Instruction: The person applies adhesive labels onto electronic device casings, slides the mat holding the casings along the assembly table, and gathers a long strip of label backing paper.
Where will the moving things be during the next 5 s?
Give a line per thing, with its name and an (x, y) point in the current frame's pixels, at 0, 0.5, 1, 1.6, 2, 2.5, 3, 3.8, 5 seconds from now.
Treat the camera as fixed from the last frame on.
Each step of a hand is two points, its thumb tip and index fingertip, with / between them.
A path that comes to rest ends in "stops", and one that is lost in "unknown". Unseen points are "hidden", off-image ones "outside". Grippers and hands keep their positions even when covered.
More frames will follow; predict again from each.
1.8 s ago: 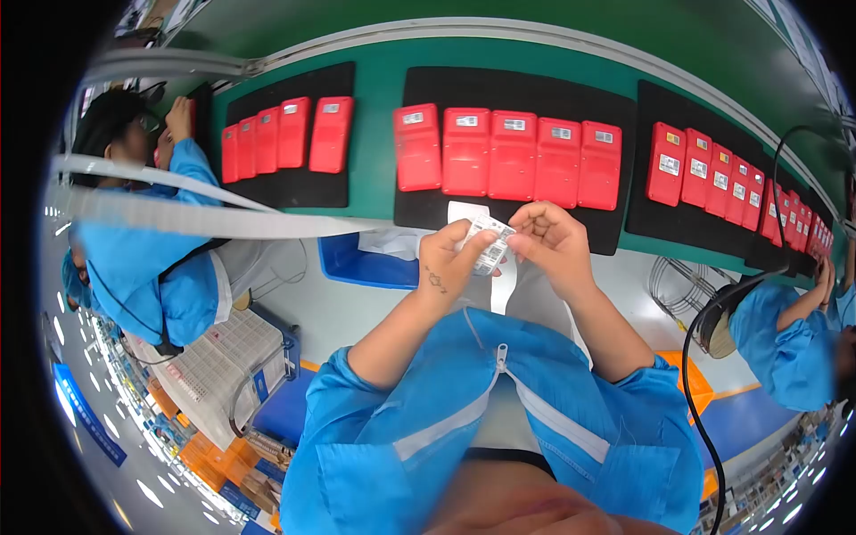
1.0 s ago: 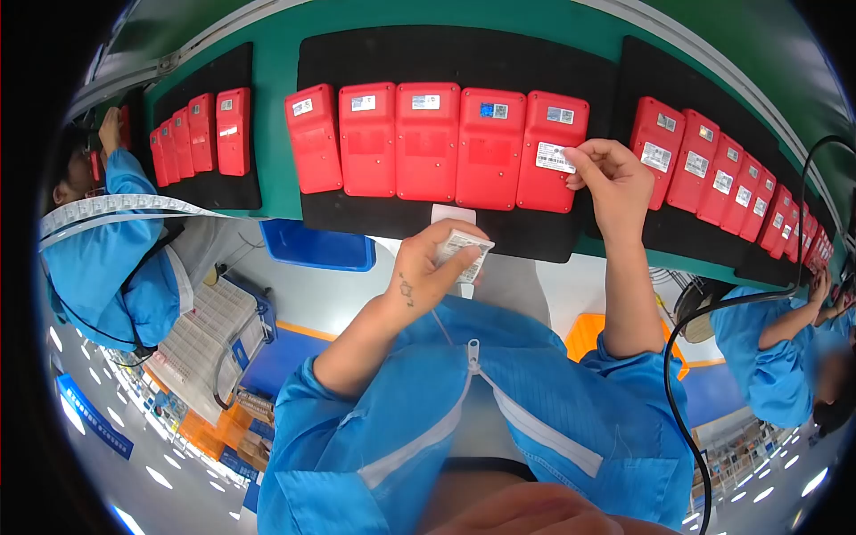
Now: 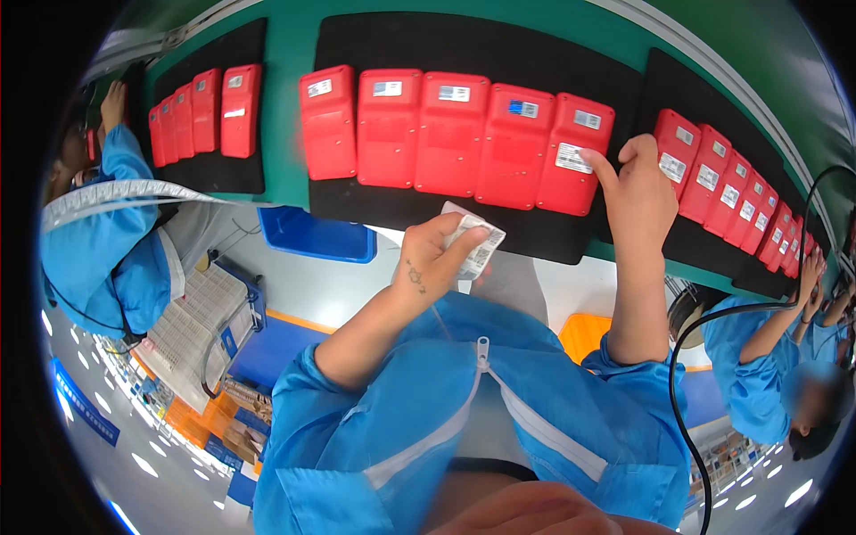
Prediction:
long strip of barcode labels: (473, 243) (452, 250) (449, 238) (427, 237) (408, 240) (397, 227) (382, 226) (360, 223) (312, 219)
left hand: (481, 232)/(487, 239) (464, 248)/(471, 246) (456, 229)/(460, 223) (426, 223)/(437, 227) (415, 232)/(425, 229) (401, 216)/(412, 210) (381, 212)/(397, 218) (363, 218)/(371, 208) (312, 214)/(324, 216)
right hand: (606, 162)/(626, 156) (535, 166)/(538, 160) (528, 146)/(533, 146) (461, 200)/(476, 182) (460, 148)/(465, 141) (456, 131)/(467, 130) (434, 150)/(459, 147) (387, 123)/(399, 122) (323, 120)/(335, 117)

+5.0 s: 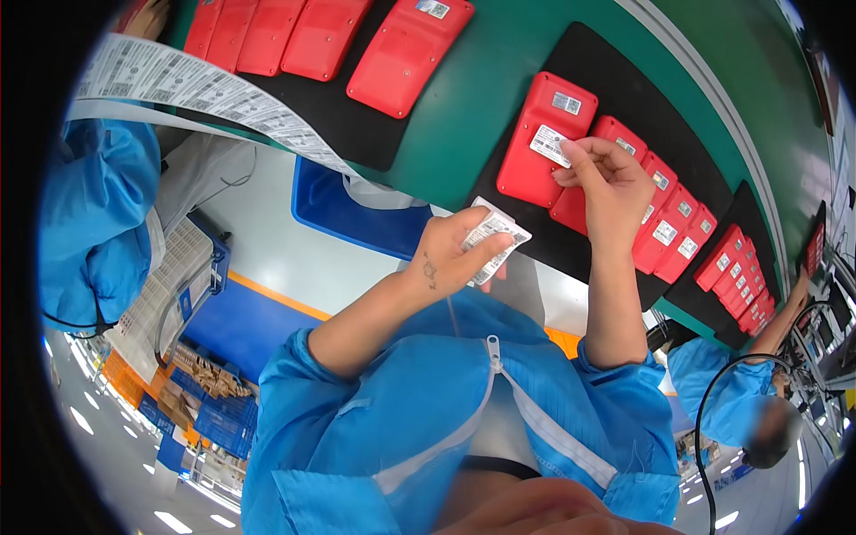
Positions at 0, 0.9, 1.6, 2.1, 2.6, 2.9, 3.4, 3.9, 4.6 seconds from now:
long strip of barcode labels: (494, 239) (495, 265) (465, 306) (468, 292) (245, 317) (182, 396) (428, 312) (499, 263) (554, 261)
left hand: (507, 238)/(507, 240) (505, 268)/(513, 264) (456, 316)/(455, 281) (468, 268)/(467, 268) (230, 308)/(232, 301) (160, 405)/(166, 397) (432, 305)/(439, 295) (511, 248)/(512, 252) (565, 260)/(567, 255)
right hand: (570, 145)/(572, 144) (563, 152)/(582, 151) (478, 304)/(484, 303) (498, 275)/(500, 258) (574, 144)/(573, 142) (564, 138)/(566, 137) unknown

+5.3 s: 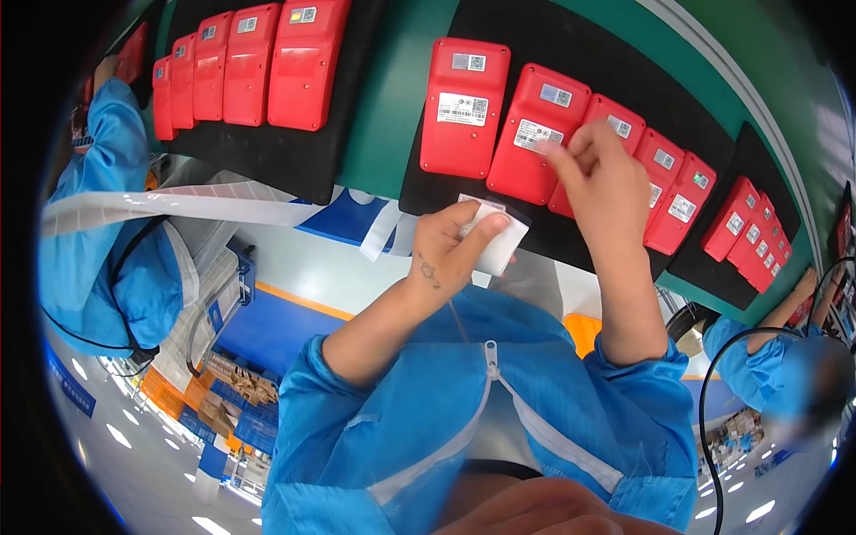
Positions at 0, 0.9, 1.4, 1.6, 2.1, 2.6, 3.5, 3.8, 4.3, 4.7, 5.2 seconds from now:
long strip of barcode labels: (495, 238) (548, 248) (553, 251) (567, 259) (601, 271) (608, 262) (637, 273) (639, 269) (620, 282) (253, 410) (239, 461)
black mat with five red casings: (594, 150) (594, 150) (594, 150) (594, 150) (594, 150) (594, 150) (594, 150) (594, 150) (594, 150) (589, 129) (731, 198)
left hand: (501, 221)/(507, 221) (561, 239)/(560, 229) (561, 235)/(560, 239) (572, 237)/(573, 239) (613, 267)/(606, 266) (617, 250)/(614, 244) (648, 265)/(640, 265) (651, 263)/(642, 263) (629, 279)/(623, 278) (242, 420)/(244, 399) (209, 489)/(199, 459)
right hand: (551, 152)/(568, 146) (616, 163)/(617, 161) (621, 170)/(635, 170) (593, 248)/(604, 227) (663, 197)/(664, 192) (662, 197)/(663, 196) (701, 220)/(702, 216) (697, 217)/(699, 215) (693, 219)/(704, 227) (412, 139)/(420, 88) (680, 206)/(696, 176)

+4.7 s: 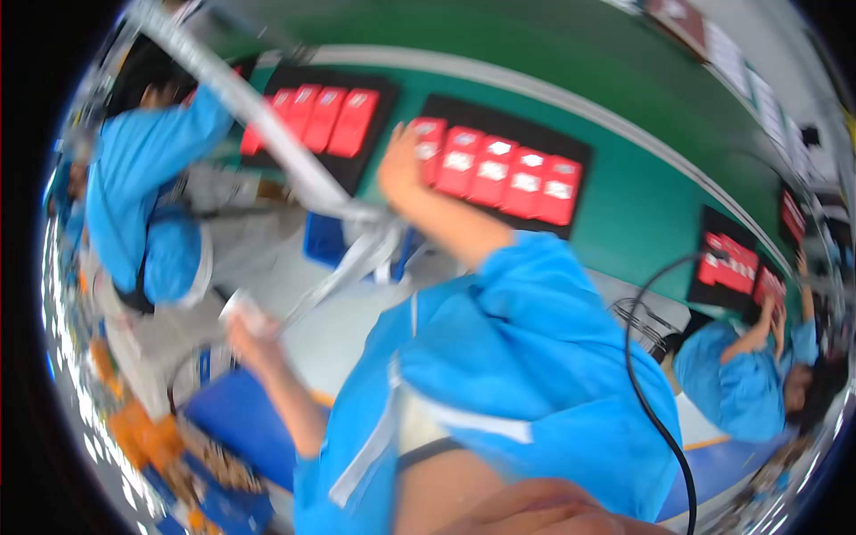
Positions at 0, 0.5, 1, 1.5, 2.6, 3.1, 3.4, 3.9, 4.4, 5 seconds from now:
long strip of barcode labels: (245, 314) (212, 339) (148, 239) (132, 407) (267, 434) (328, 441) (306, 432) (301, 420) (273, 397) (158, 442)
black mat with five red casings: (498, 169) (628, 196) hidden hidden hidden hidden hidden hidden hidden hidden
black mat with five red casings: (313, 123) (313, 123) (313, 123) (313, 123) (313, 123) (313, 123) (313, 123) (298, 114) (318, 108) (318, 108)
long blank backing paper strip: hidden hidden hidden (153, 241) (272, 100) (252, 198) (236, 174) (211, 133) stops
left hand: (232, 315)/(241, 305) (173, 338)/(181, 317) (102, 227)/(116, 199) (114, 408)/(111, 381) outside outside outside unknown
right hand: (391, 165)/(396, 140) (563, 193)/(570, 172) (212, 179)/(189, 107) (113, 280)/(118, 266) (229, 85)/(245, 78) (202, 174)/(213, 172) (319, 223)/(326, 218) (267, 159)/(281, 172) (192, 44)/(203, 34) (123, 171)/(134, 164)

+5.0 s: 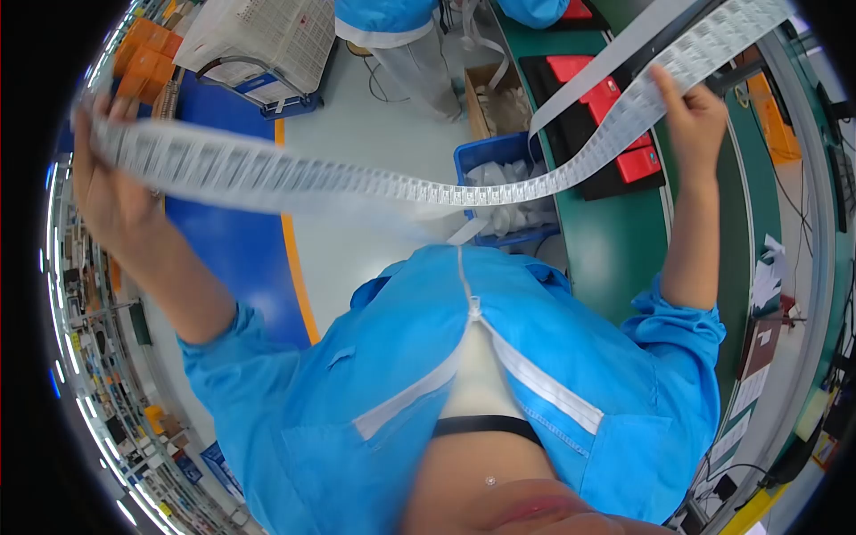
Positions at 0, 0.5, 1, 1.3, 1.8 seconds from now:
long strip of barcode labels: (361, 181) (403, 113) (438, 66) (396, 192) (455, 236)

